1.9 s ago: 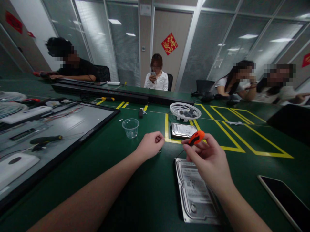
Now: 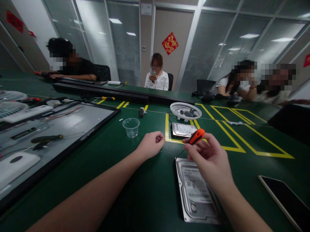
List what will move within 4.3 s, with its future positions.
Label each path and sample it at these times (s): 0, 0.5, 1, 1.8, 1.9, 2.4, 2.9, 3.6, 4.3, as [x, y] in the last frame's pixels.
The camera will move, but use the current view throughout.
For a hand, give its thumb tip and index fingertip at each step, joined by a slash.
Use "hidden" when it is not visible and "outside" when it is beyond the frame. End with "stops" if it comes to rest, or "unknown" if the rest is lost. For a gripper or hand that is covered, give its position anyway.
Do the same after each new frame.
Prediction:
right hand: [187, 145]/[190, 139] [189, 143]/[191, 138] [190, 143]/[189, 138] [186, 145]/[191, 140] [188, 144]/[191, 138] [187, 143]/[195, 141] [187, 145]/[194, 141] [189, 143]/[191, 140] [187, 145]/[196, 141]

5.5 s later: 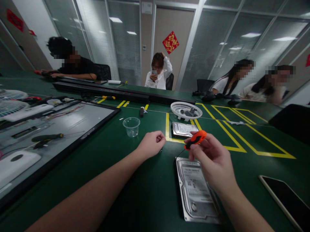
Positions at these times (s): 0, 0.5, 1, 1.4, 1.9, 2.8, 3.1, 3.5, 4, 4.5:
right hand: [191, 144]/[192, 137] [190, 144]/[191, 137] [189, 145]/[189, 138] stops

